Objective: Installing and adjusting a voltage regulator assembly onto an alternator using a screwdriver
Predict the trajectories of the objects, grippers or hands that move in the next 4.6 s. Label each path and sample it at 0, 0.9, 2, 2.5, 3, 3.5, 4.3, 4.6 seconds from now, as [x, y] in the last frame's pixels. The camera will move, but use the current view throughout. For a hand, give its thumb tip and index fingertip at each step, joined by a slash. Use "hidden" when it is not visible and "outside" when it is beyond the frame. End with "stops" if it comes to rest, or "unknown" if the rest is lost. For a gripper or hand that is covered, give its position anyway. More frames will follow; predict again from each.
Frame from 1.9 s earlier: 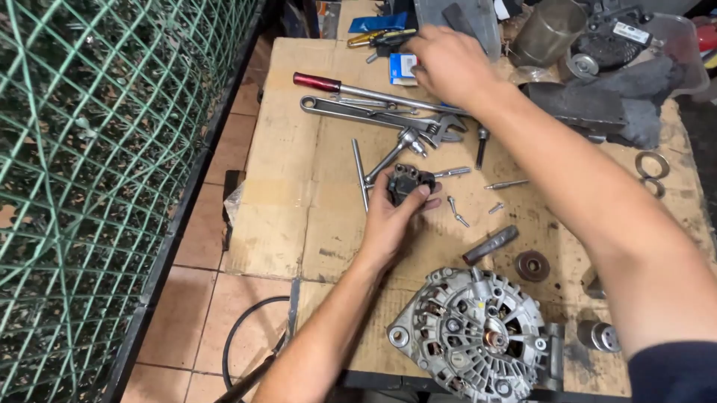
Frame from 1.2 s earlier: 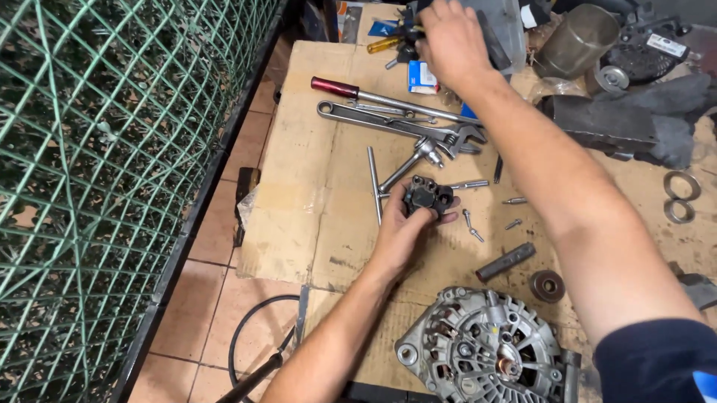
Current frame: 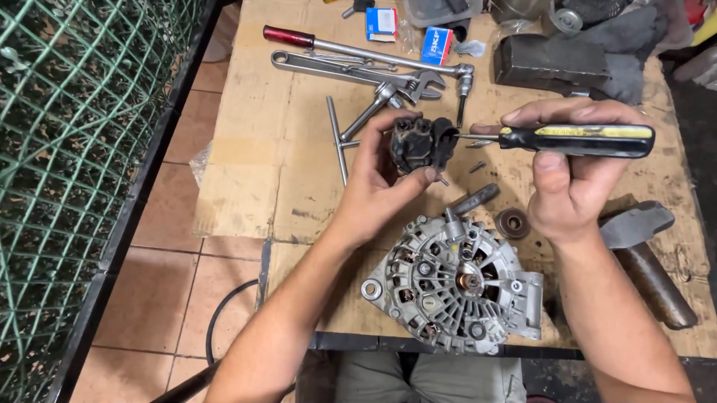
black voltage regulator assembly: [422, 143] [417, 144] [415, 150] [412, 152] [410, 151] [411, 153] stops
black and yellow Stanley screwdriver: [560, 139] [542, 151] [530, 173] [527, 181] [516, 182] [516, 183] [528, 178] [533, 176]
left hand: [431, 174]/[410, 118] [424, 171]/[415, 122] [426, 168]/[425, 132] [423, 171]/[422, 133] [420, 168]/[411, 132] stops
right hand: [548, 151]/[578, 120] [536, 158]/[573, 130] [515, 181]/[560, 154] [510, 190]/[559, 160] [497, 197]/[543, 163] [497, 193]/[547, 162] [511, 197]/[560, 160] [523, 190]/[570, 159]

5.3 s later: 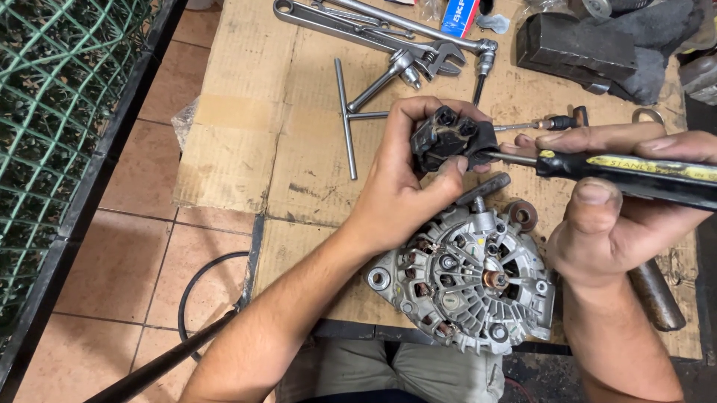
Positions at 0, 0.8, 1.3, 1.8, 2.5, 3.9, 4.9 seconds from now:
black voltage regulator assembly: [451, 138] [452, 142] [458, 145] [469, 152] [480, 165] [478, 175] [476, 176]
black and yellow Stanley screwdriver: [609, 169] [599, 172] [606, 178] [618, 174] [617, 179] [611, 195] [608, 194]
left hand: [459, 163]/[453, 114] [458, 172]/[448, 117] [457, 171]/[455, 120] [470, 180]/[456, 128] [488, 177]/[486, 125] [482, 202]/[495, 139] [501, 204]/[495, 159]
right hand: [590, 183]/[647, 151] [574, 188]/[635, 150] [583, 191]/[644, 158] [614, 186]/[667, 154] [608, 195]/[662, 159] [600, 208]/[654, 174] [594, 212]/[623, 171]

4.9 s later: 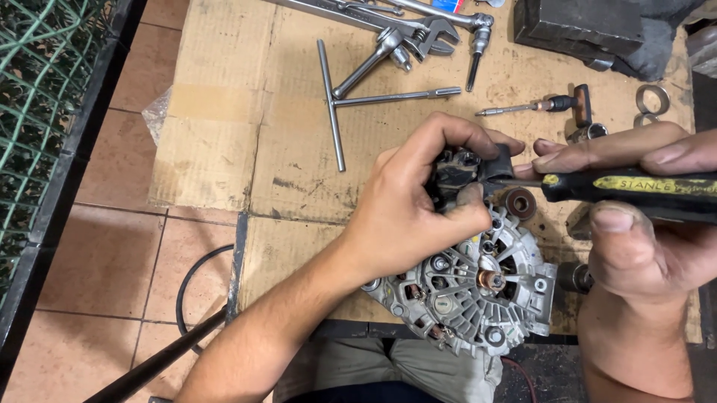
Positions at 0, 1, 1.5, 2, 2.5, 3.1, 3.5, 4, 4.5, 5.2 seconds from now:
black voltage regulator assembly: [468, 171] [463, 142] [462, 137] [502, 176] [532, 238] [601, 274] [585, 290] [579, 309] [612, 356] [563, 325]
black and yellow Stanley screwdriver: [614, 189] [629, 124] [676, 111] outside outside outside outside outside outside outside
left hand: [496, 201]/[489, 151] [470, 159]/[454, 101] [476, 161]/[454, 72] [529, 207]/[502, 112] [561, 266]/[550, 220] [620, 366]/[647, 316] [612, 402]/[589, 327] [571, 397]/[557, 356] outside/[523, 255] [563, 382]/[557, 301]
right hand: [598, 209]/[632, 164] [574, 145]/[580, 107] [584, 148]/[587, 105] [606, 180]/[602, 145] [690, 250]/[681, 206] outside outside outside/[715, 378] outside/[709, 398] outside

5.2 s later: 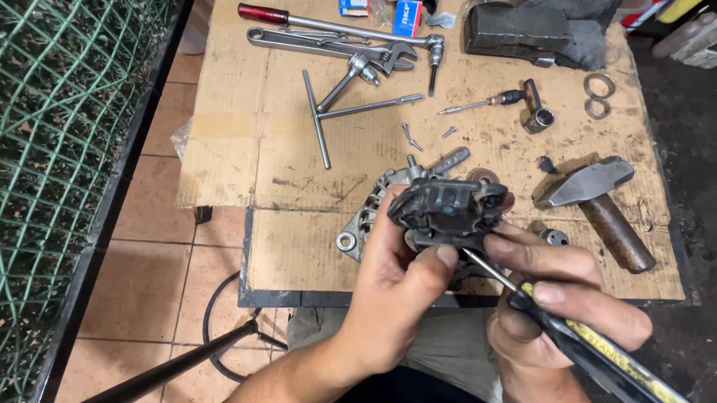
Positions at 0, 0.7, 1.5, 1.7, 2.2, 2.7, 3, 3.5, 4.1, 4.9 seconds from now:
black voltage regulator assembly: [447, 213] [445, 220] [433, 208] [428, 210] [434, 216] [433, 222] [432, 225] [430, 220] [435, 221] [427, 228]
black and yellow Stanley screwdriver: [571, 336] [564, 346] [597, 281] [593, 283] [598, 270] [599, 305] [598, 324] [580, 349] [588, 319] [575, 339]
left hand: [445, 247]/[447, 201] [447, 255]/[438, 214] [444, 241]/[429, 191] [441, 243]/[424, 196] [447, 252]/[431, 204] [445, 261]/[428, 206] [448, 264]/[429, 214] [444, 257]/[419, 208] [451, 254]/[430, 210] [439, 260]/[417, 212]
right hand: [509, 331]/[557, 297] [500, 333]/[548, 304] [545, 282]/[568, 239] [541, 280]/[558, 244] [545, 272]/[563, 240] [553, 295]/[564, 261] [554, 318]/[571, 282] [564, 314]/[518, 252] [525, 298]/[530, 275] [505, 324]/[523, 284]

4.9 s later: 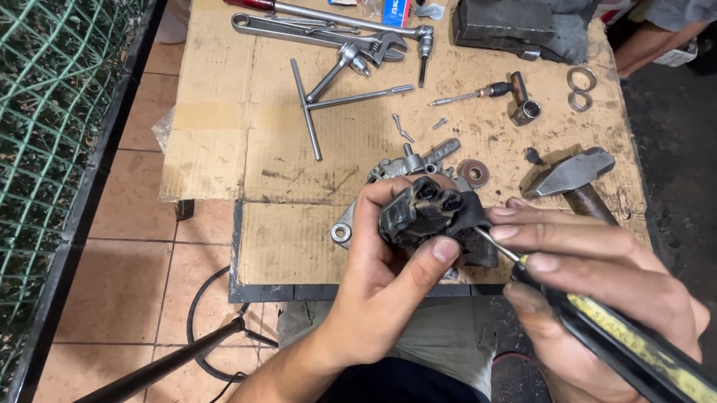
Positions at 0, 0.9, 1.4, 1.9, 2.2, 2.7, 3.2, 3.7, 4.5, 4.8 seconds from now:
black voltage regulator assembly: [431, 214] [438, 215] [447, 226] [446, 230] [445, 232] [444, 233] [446, 236] [452, 239] [453, 248] [454, 252]
black and yellow Stanley screwdriver: [583, 317] [579, 320] [586, 338] [591, 346] [586, 352] [595, 342] [605, 345] [615, 342] [559, 358] [557, 361]
left hand: [445, 245]/[421, 198] [450, 248]/[428, 201] [453, 262]/[432, 208] [451, 270]/[432, 213] [451, 268]/[431, 214] [449, 268]/[432, 212] [453, 271]/[433, 216] [458, 273]/[439, 220] [476, 286]/[464, 223] [476, 280]/[462, 232]
right hand: [511, 305]/[530, 266] [528, 340]/[535, 257] [607, 342]/[555, 273] [624, 357]/[566, 289] [618, 363]/[556, 290] [629, 354]/[553, 289] [645, 353]/[556, 294] [657, 349]/[566, 292] [519, 366]/[535, 304] [529, 393]/[532, 326]

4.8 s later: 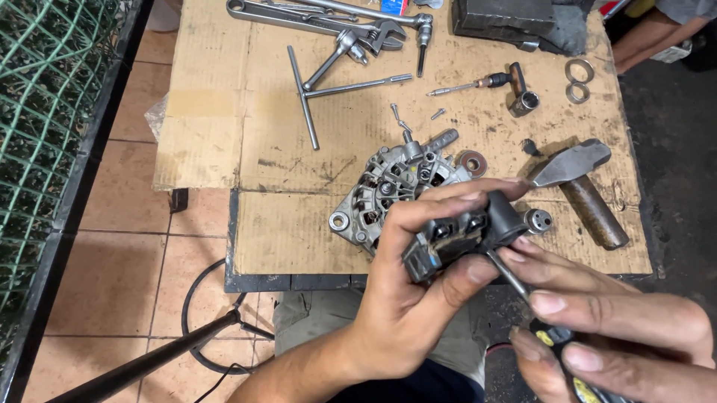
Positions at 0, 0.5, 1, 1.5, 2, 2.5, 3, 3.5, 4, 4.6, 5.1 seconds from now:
black voltage regulator assembly: [460, 235] [462, 230] [450, 231] [445, 231] [439, 222] [432, 213] [450, 231] [455, 231] [460, 235] [469, 250] [466, 236]
black and yellow Stanley screwdriver: [559, 346] [556, 337] [569, 341] [555, 344] [548, 333] [541, 320] [586, 341] [621, 322] [635, 301] stops
left hand: [483, 264]/[470, 214] [488, 258]/[475, 209] [485, 266]/[452, 186] [478, 264]/[448, 196] [471, 247]/[440, 202] [462, 230]/[428, 193] [485, 262]/[455, 208] [486, 264]/[458, 209] [489, 266]/[463, 213] [496, 281]/[476, 225] [488, 266]/[460, 205]
right hand: [530, 378]/[536, 311] [578, 356]/[529, 291] [533, 323]/[607, 349] [518, 328]/[588, 353] [508, 314]/[574, 337] [493, 296]/[550, 308] [547, 322]/[555, 291] [563, 291]/[576, 279] [584, 298]/[652, 285] [557, 300]/[621, 280] [553, 309]/[624, 272]

